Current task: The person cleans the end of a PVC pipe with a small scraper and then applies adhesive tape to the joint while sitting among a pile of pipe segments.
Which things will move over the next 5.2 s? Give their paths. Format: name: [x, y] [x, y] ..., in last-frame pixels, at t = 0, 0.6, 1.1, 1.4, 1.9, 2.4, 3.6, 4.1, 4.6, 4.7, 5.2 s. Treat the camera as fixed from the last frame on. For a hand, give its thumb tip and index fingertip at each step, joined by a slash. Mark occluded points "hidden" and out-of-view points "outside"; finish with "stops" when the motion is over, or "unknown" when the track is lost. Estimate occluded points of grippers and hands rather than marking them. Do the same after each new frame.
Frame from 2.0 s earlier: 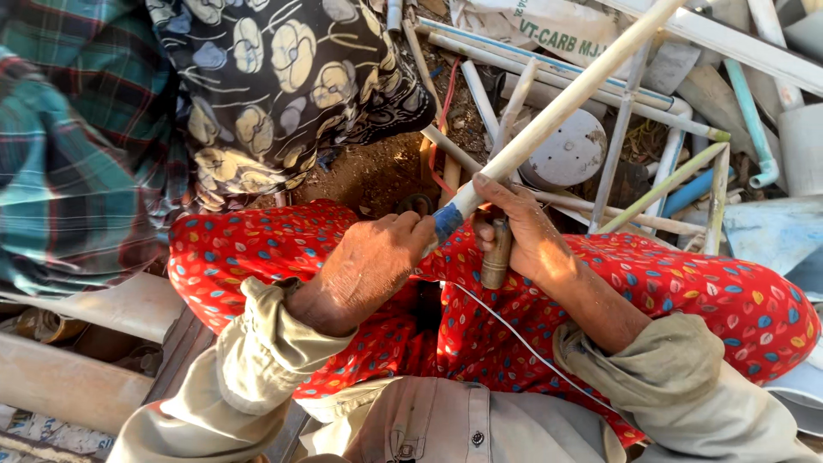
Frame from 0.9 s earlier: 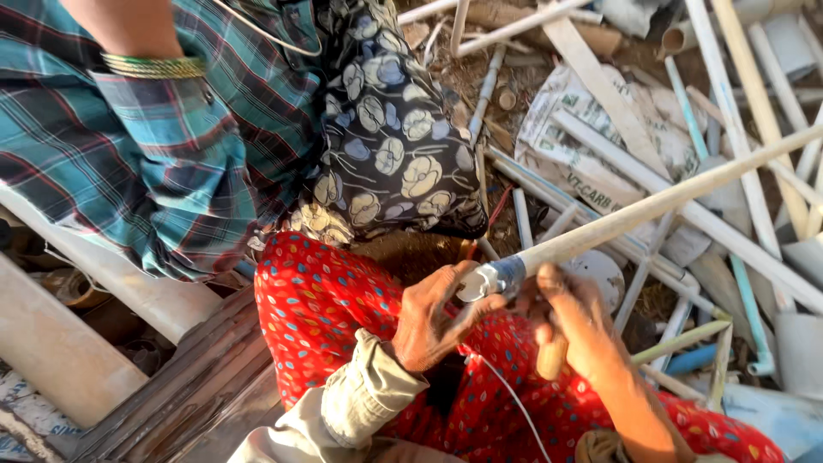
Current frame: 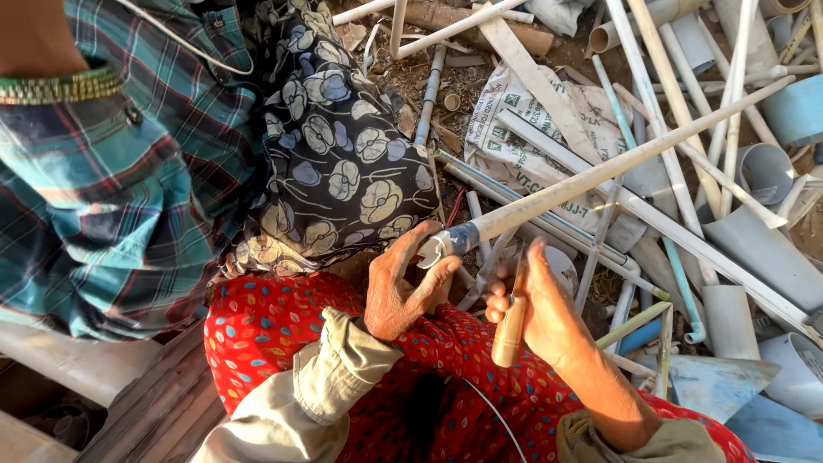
long cream PVC pipe with blue-taped end: [598, 172] [596, 178] [602, 182] [600, 184] [588, 192] [572, 198] hidden hidden hidden [551, 195] [516, 186]
small scraper knife with wooden handle: [514, 306] [495, 273] [489, 282] [496, 276] [508, 274] [506, 277] hidden hidden hidden hidden [466, 233]
left hand: [458, 261]/[438, 224] [464, 283]/[451, 243] [467, 294]/[454, 245] [468, 295]/[457, 247] [468, 292]/[455, 244] [450, 262]/[452, 254] unknown
right hand: [537, 247]/[505, 278] [499, 274]/[490, 283] [487, 309]/[483, 294] [497, 288]/[494, 307] [508, 288]/[510, 298] [510, 281]/[508, 311] unknown

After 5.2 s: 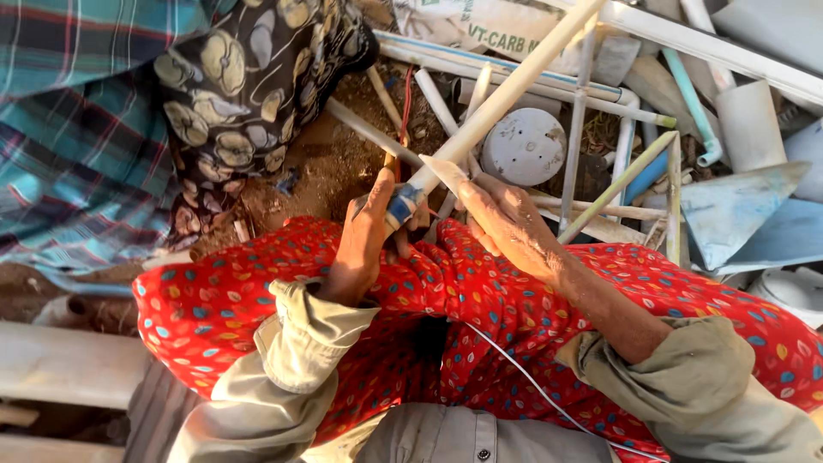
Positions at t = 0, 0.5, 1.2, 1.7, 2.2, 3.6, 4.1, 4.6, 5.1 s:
long cream PVC pipe with blue-taped end: [504, 98] [498, 114] [482, 122] [479, 126] [476, 127] [500, 108] [502, 110] [497, 111] [484, 112]
small scraper knife with wooden handle: [453, 177] [460, 188] [460, 186] [456, 170] [436, 183] [446, 181] [443, 185] [442, 184] [439, 161]
left hand: [379, 174]/[413, 212] [389, 176]/[416, 231] [374, 177]/[415, 213] [367, 181]/[416, 208] [363, 179]/[416, 208] [376, 179]/[418, 201] [379, 181]/[419, 200] [376, 178]/[418, 199] [370, 177]/[414, 200]
right hand: [468, 187]/[461, 212] [466, 199]/[471, 219] [463, 209]/[468, 210] [468, 215]/[455, 191] [458, 213]/[448, 194] [449, 210]/[457, 199] [455, 212]/[453, 192] [468, 208]/[461, 183] [464, 192]/[462, 168]

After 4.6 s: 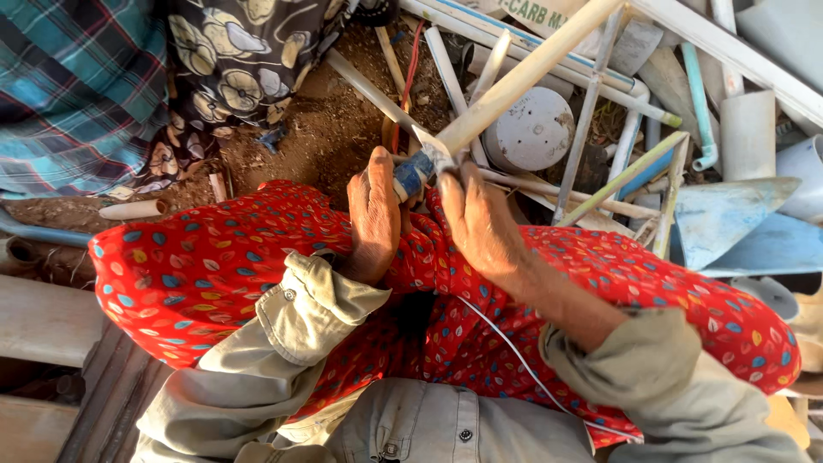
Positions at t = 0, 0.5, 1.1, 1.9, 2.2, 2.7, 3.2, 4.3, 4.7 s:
long cream PVC pipe with blue-taped end: [512, 87] [498, 87] [517, 83] [503, 85] [489, 99] [494, 100] [484, 93] [482, 102] [476, 107]
small scraper knife with wooden handle: [442, 159] [442, 135] [443, 151] [454, 124] [459, 126] [458, 128] [470, 169] [453, 179] [454, 182]
left hand: [376, 149]/[417, 174] [370, 147]/[414, 175] [374, 147]/[411, 174] [372, 147]/[409, 176] [374, 154]/[406, 177] [377, 153]/[410, 183] [367, 147]/[402, 186] [365, 152]/[407, 183] [370, 154]/[409, 189]
right hand: [466, 187]/[462, 160] [465, 170]/[465, 144] [452, 184]/[447, 166] [484, 175]/[470, 154] [471, 177]/[465, 148] [464, 175]/[462, 157] [479, 180]/[480, 197] [465, 185]/[472, 217] [461, 187]/[466, 207]

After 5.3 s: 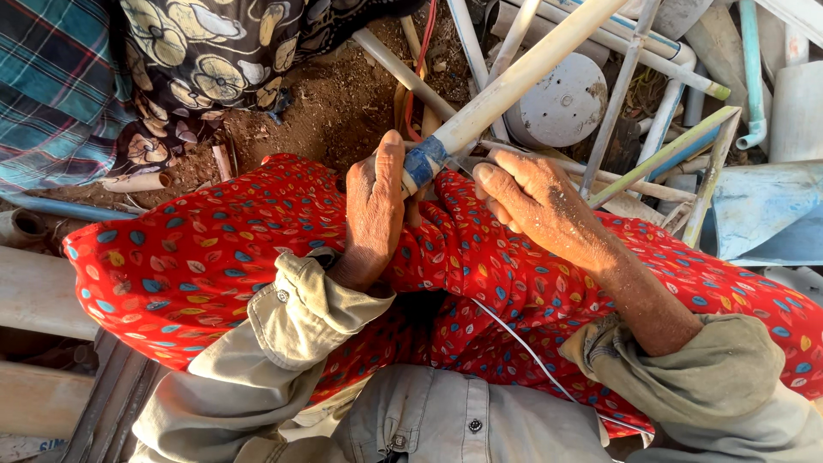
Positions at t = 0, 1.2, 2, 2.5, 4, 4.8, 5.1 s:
long cream PVC pipe with blue-taped end: [514, 82] [514, 91] [519, 94] [516, 95] [502, 96] stops
small scraper knife with wooden handle: [477, 166] [505, 225] [492, 182] [480, 181] [487, 168] [469, 167] [499, 226]
left hand: [389, 134]/[426, 176] [398, 144]/[421, 179] [406, 151]/[422, 181] [398, 146]/[420, 174] [390, 134]/[422, 178] stops
right hand: [481, 173]/[494, 198] [490, 177]/[488, 203] [482, 180]/[490, 207] [487, 177]/[500, 203] [495, 173]/[501, 203] [473, 174]/[482, 201] [472, 173]/[474, 203]

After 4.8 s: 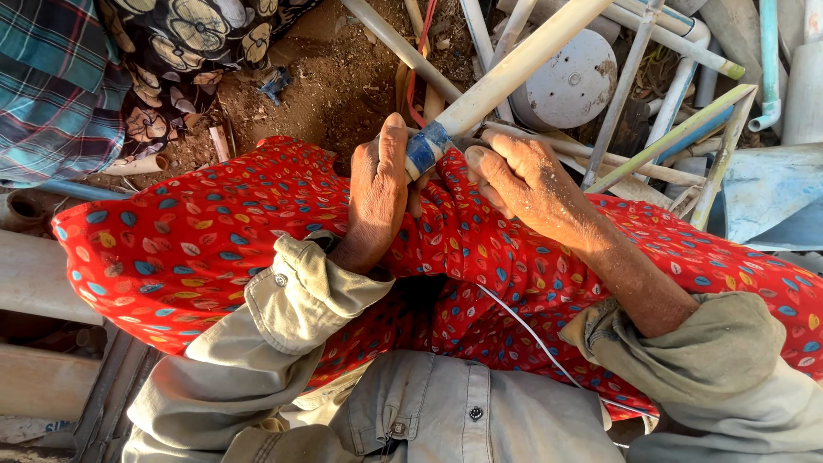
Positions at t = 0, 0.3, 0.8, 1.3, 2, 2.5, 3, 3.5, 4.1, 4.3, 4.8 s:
long cream PVC pipe with blue-taped end: [507, 77] [502, 74] [512, 28] [583, 34] [523, 41] [511, 49] [506, 54] [511, 58] [500, 60] [492, 63] [490, 64]
small scraper knife with wooden handle: [471, 149] [501, 210] [470, 139] [528, 188] [482, 147] [484, 142] [485, 141] [480, 143] [490, 181] [475, 142] [469, 142]
left hand: [390, 118]/[428, 161] [386, 115]/[429, 153] [386, 130]/[403, 138] [448, 93]/[466, 144] [394, 110]/[437, 144] [399, 112]/[429, 167] [399, 113]/[429, 168] [401, 117]/[430, 164] [384, 117]/[416, 162] [382, 112]/[419, 159] [386, 112]/[414, 163]
right hand: [475, 156]/[485, 184] [474, 156]/[476, 186] [476, 155]/[488, 185] [524, 136]/[521, 161] [485, 147]/[505, 175] [488, 144]/[506, 168] [487, 146]/[506, 173] [485, 146]/[498, 169] [473, 150]/[479, 180] [477, 145]/[490, 178] [474, 145]/[490, 173]

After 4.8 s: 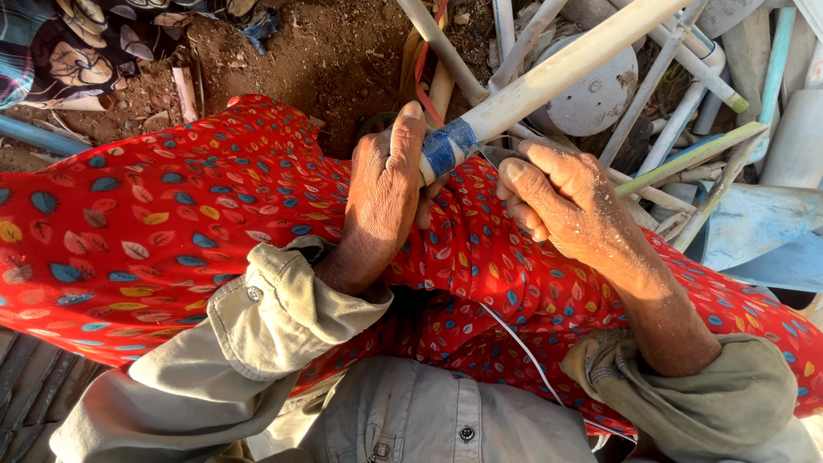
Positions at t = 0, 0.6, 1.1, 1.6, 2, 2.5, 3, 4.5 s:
long cream PVC pipe with blue-taped end: [553, 75] [552, 77] [555, 74] [557, 75] [572, 67] [564, 51] [571, 60] [570, 63]
small scraper knife with wooden handle: [504, 161] [502, 159] [511, 205] [499, 246] [499, 249] [499, 221] [516, 156] [507, 204]
left hand: [412, 107]/[431, 172] [411, 109]/[432, 176] [426, 149]/[422, 112] [416, 121]/[427, 138] [421, 119]/[429, 133] [405, 104]/[421, 119] [431, 119]/[430, 110] [411, 126]/[421, 156]
right hand: [511, 167]/[520, 200] [507, 168]/[513, 195] [492, 168]/[490, 199] [491, 178]/[481, 208] [498, 169]/[486, 195] [483, 153]/[478, 182] [522, 160]/[520, 179] [485, 164]/[484, 194]

